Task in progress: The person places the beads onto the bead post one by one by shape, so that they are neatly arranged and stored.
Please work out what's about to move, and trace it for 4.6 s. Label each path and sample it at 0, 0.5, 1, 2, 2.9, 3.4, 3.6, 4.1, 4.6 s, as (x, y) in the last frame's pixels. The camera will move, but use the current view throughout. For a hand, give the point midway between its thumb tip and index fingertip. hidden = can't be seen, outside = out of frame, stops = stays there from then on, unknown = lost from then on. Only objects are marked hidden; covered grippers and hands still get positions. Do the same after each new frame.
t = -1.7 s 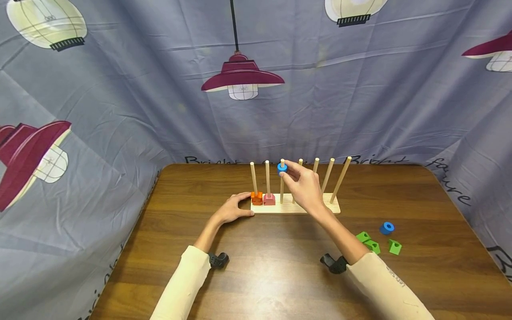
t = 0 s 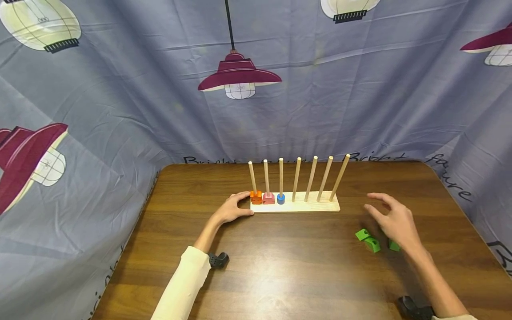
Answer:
blue round bead: (387, 225) (389, 224) (387, 222) (298, 159) (281, 156) (281, 163) (281, 165) (281, 180) (281, 193)
right hand: (371, 202) (387, 221) (390, 222) (301, 159) (282, 158) (284, 163) (286, 165) (284, 180) (285, 193)

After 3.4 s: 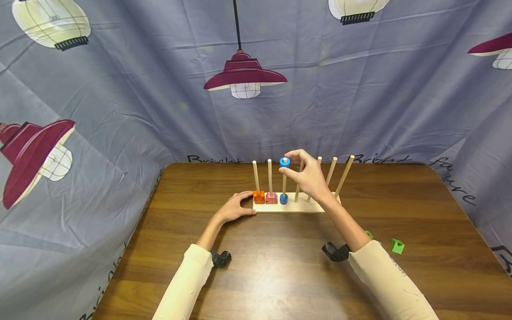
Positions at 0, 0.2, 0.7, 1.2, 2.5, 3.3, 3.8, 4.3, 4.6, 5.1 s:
blue round bead: (285, 163) (285, 165) (285, 180) (284, 192) stops
green triangular bead: (376, 245) (376, 245) (376, 245) (376, 245) hidden (375, 244) (375, 243) (373, 241) (359, 223) (330, 186)
right hand: (288, 163) (290, 165) (288, 180) (288, 193) (357, 213) (384, 245) (382, 245) (381, 243) (367, 226) (338, 188)

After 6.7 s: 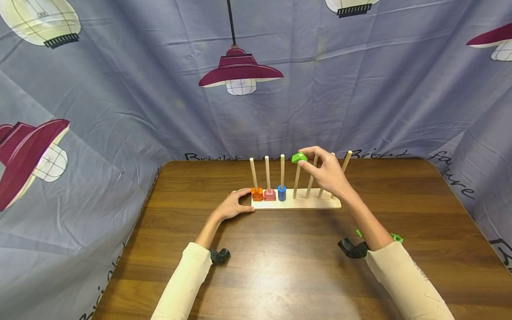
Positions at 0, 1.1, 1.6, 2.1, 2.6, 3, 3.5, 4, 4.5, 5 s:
green triangular bead: (299, 158) (296, 187) (295, 193) (294, 194) stops
green triangular bead: (358, 233) (358, 233) (358, 233) (358, 233) (358, 233) (358, 233) (358, 233) (364, 231) (363, 225) (340, 195)
right hand: (305, 157) (302, 187) (301, 193) (301, 195) (302, 196) (312, 195) (367, 219) (369, 229) (365, 227) (343, 196)

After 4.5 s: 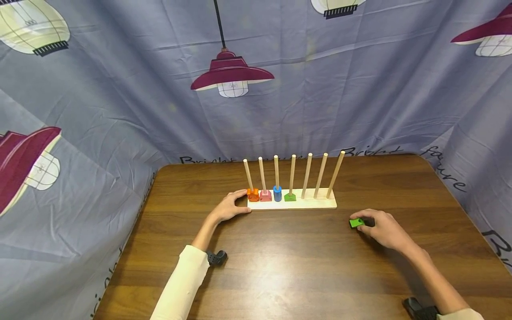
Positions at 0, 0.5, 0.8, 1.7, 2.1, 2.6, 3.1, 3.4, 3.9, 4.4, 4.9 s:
green triangular bead: (357, 222) (333, 193) (311, 178) (292, 153) (292, 160) (292, 168) (289, 191) stops
right hand: (360, 224) (337, 194) (317, 180) (297, 153) (297, 158) (297, 168) (296, 190) (297, 192) (308, 193) (382, 212) (405, 237)

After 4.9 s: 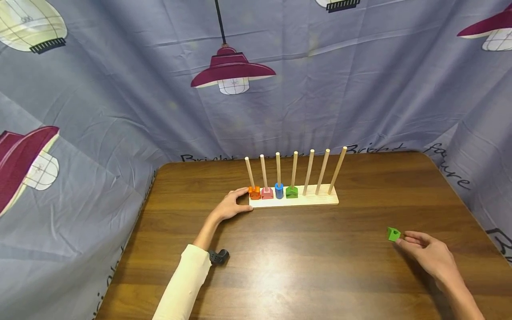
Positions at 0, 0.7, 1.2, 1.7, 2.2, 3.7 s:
green triangular bead: (394, 235) (379, 224) (350, 186) (307, 152) (296, 150) (292, 187)
right hand: (409, 235) (385, 224) (357, 186) (314, 152) (301, 149) (299, 184)

